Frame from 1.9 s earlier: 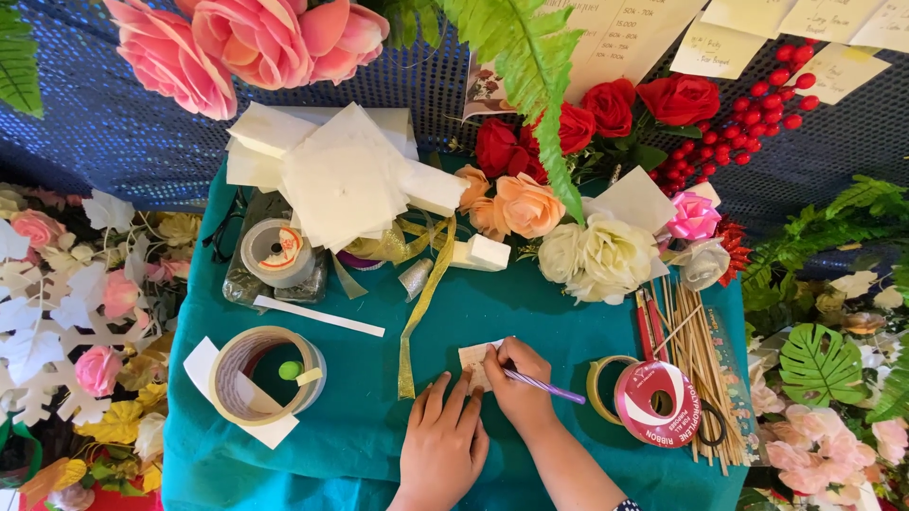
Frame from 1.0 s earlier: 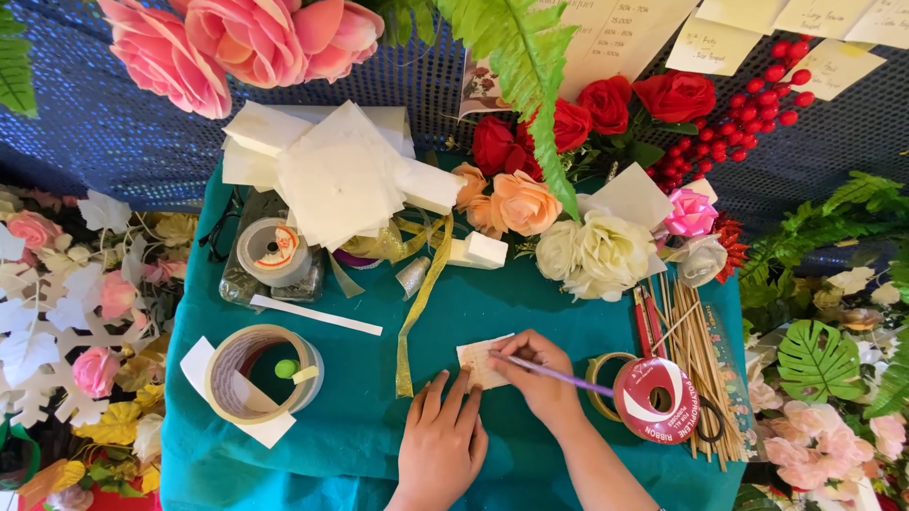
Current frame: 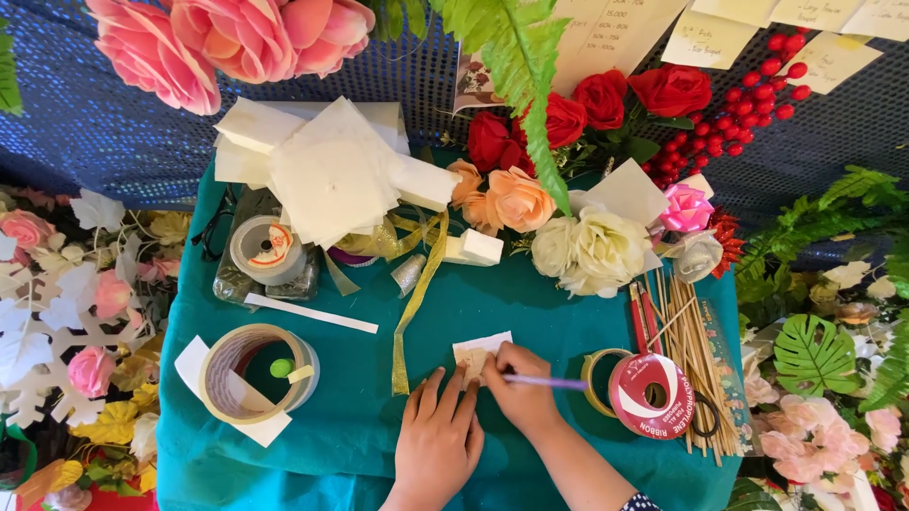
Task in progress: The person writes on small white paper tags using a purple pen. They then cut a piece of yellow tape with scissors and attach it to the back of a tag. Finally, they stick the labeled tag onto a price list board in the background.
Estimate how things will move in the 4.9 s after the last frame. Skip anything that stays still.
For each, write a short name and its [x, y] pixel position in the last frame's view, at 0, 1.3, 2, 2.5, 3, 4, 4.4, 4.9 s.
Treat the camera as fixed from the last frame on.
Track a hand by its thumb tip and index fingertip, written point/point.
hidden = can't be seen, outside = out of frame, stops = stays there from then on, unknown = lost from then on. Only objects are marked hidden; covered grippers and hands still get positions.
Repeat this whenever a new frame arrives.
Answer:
purple pen: [541, 380] [555, 364] [544, 373] [537, 374] [535, 379] [543, 372] stops
left hand: [477, 416]/[476, 385] [482, 419]/[486, 383] [485, 417]/[491, 383] [488, 416]/[490, 383] [486, 414]/[489, 384] [489, 415]/[492, 378] stops
right hand: [485, 356]/[500, 379] [488, 339]/[503, 357] [485, 343]/[504, 365] [480, 345]/[499, 365] [479, 347]/[496, 368] [489, 347]/[506, 367] [488, 342]/[507, 365] [498, 344]/[515, 366]

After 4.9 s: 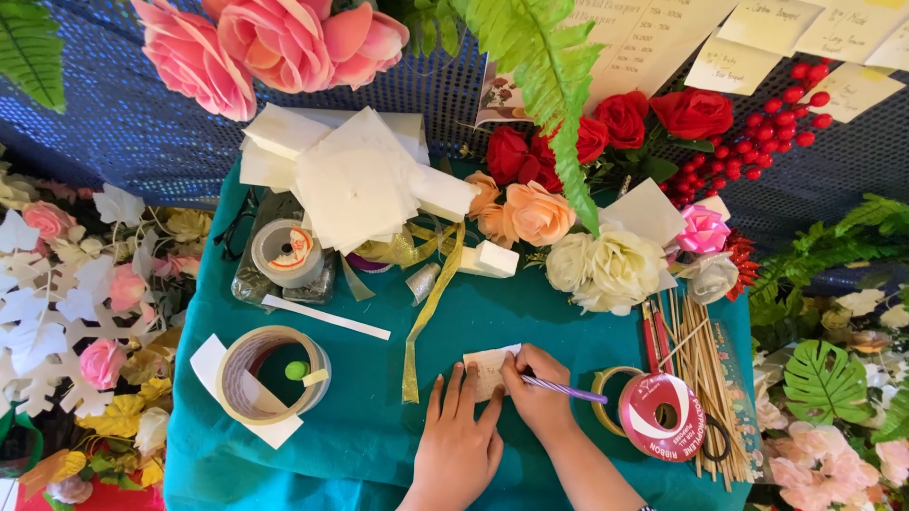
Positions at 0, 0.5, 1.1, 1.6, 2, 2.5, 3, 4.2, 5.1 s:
right hand: [510, 355]/[526, 379] [505, 357]/[521, 379] [510, 354]/[527, 379] [511, 353]/[530, 378] [501, 370]/[513, 366] [503, 362]/[522, 385] [514, 360]/[529, 385] [542, 341]/[538, 324] [512, 354]/[513, 346]

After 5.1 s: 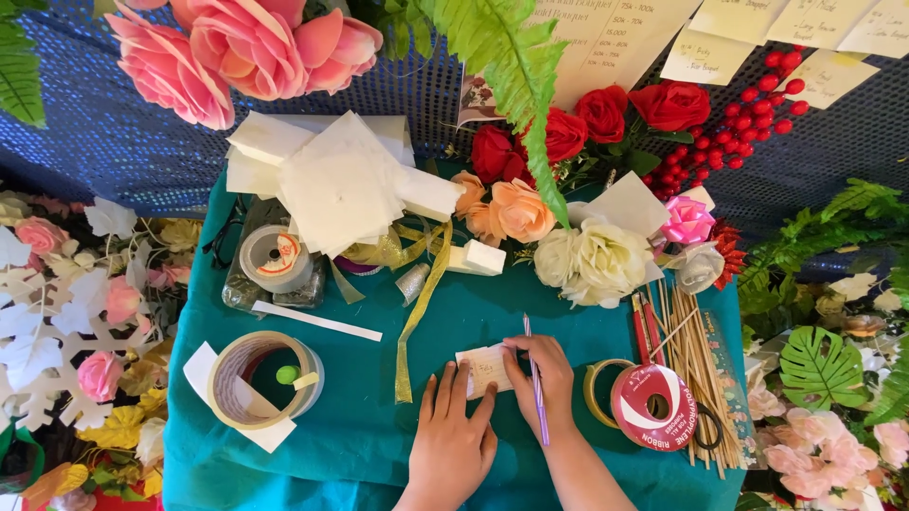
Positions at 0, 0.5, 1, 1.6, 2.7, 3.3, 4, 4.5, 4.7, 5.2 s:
purple pen: [537, 380] [541, 384] [545, 377] [549, 370] stops
small white paper tag: [487, 369] [487, 368] [489, 366] [494, 360] [501, 343] [501, 343] [496, 347] [495, 337] [494, 343] [495, 347]
right hand: [503, 350]/[504, 343] [505, 353]/[508, 345] [506, 351]/[511, 337] [512, 346]/[521, 329] [528, 338]/[533, 324] stops

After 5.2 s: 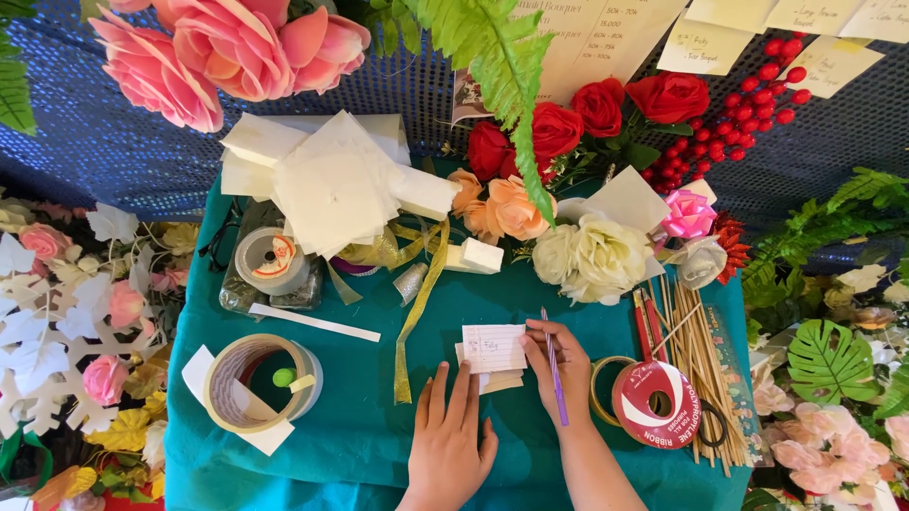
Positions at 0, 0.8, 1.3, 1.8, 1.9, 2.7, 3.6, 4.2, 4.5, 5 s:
purple pen: [554, 366] [538, 366] [521, 361] [525, 359] [524, 359] [565, 378] [559, 377] [568, 379] [577, 378] [575, 376]
right hand: [521, 340]/[525, 325] [506, 347]/[515, 326] [510, 344]/[511, 321] [517, 347]/[515, 322] [515, 346]/[516, 323] [555, 341]/[529, 338] [541, 335]/[520, 330] [556, 341]/[525, 322] [565, 341]/[531, 321] [556, 332]/[532, 321]

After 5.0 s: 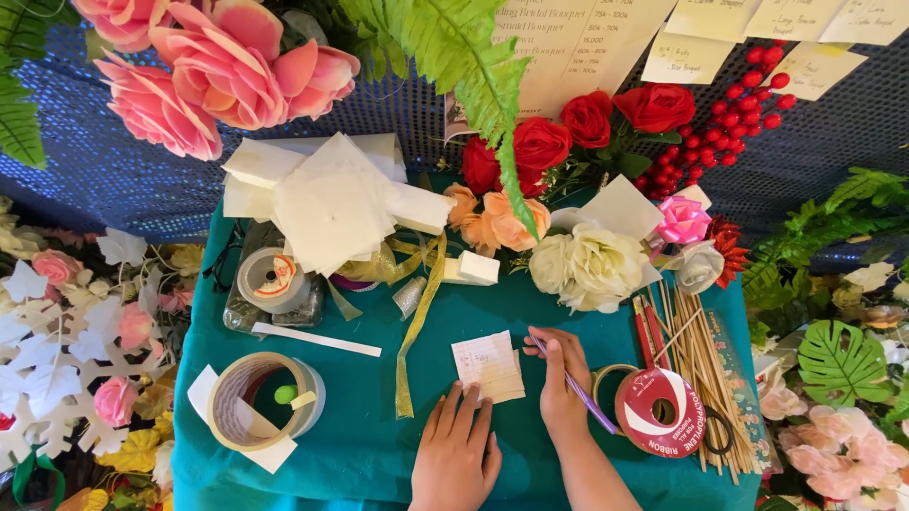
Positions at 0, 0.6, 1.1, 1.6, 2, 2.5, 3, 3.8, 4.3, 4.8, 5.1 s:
purple pen: [575, 386] [562, 392] [544, 388] [540, 391] [539, 390] [542, 390] [542, 389] [551, 389] stops
right hand: [554, 343]/[530, 331] [503, 367]/[514, 362] [485, 358]/[504, 378] [484, 361]/[500, 381] [484, 361]/[499, 380] [487, 358]/[504, 379] [490, 359]/[504, 380] [498, 356]/[513, 380] stops

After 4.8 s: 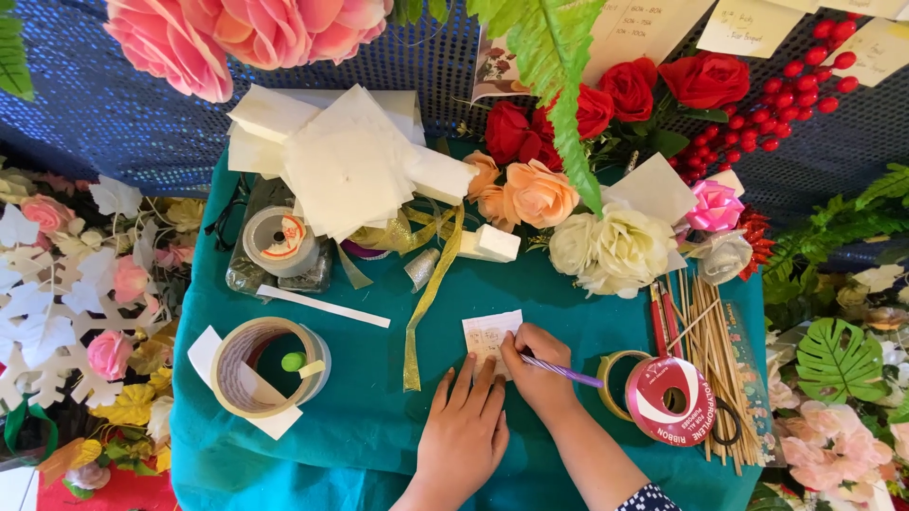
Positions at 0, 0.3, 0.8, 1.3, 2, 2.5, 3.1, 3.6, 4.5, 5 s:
purple pen: [558, 369] [562, 368] [565, 368] [568, 366] [568, 365] [570, 364] [570, 364] [574, 363] [589, 359] [562, 358]
right hand: [507, 334]/[522, 359] [511, 332]/[525, 357] [515, 331]/[530, 357] [517, 333]/[532, 358] [514, 332]/[530, 356] [514, 331]/[530, 355] [519, 332]/[534, 356] [520, 329]/[532, 355] [523, 325]/[537, 353] [546, 370]/[546, 349]

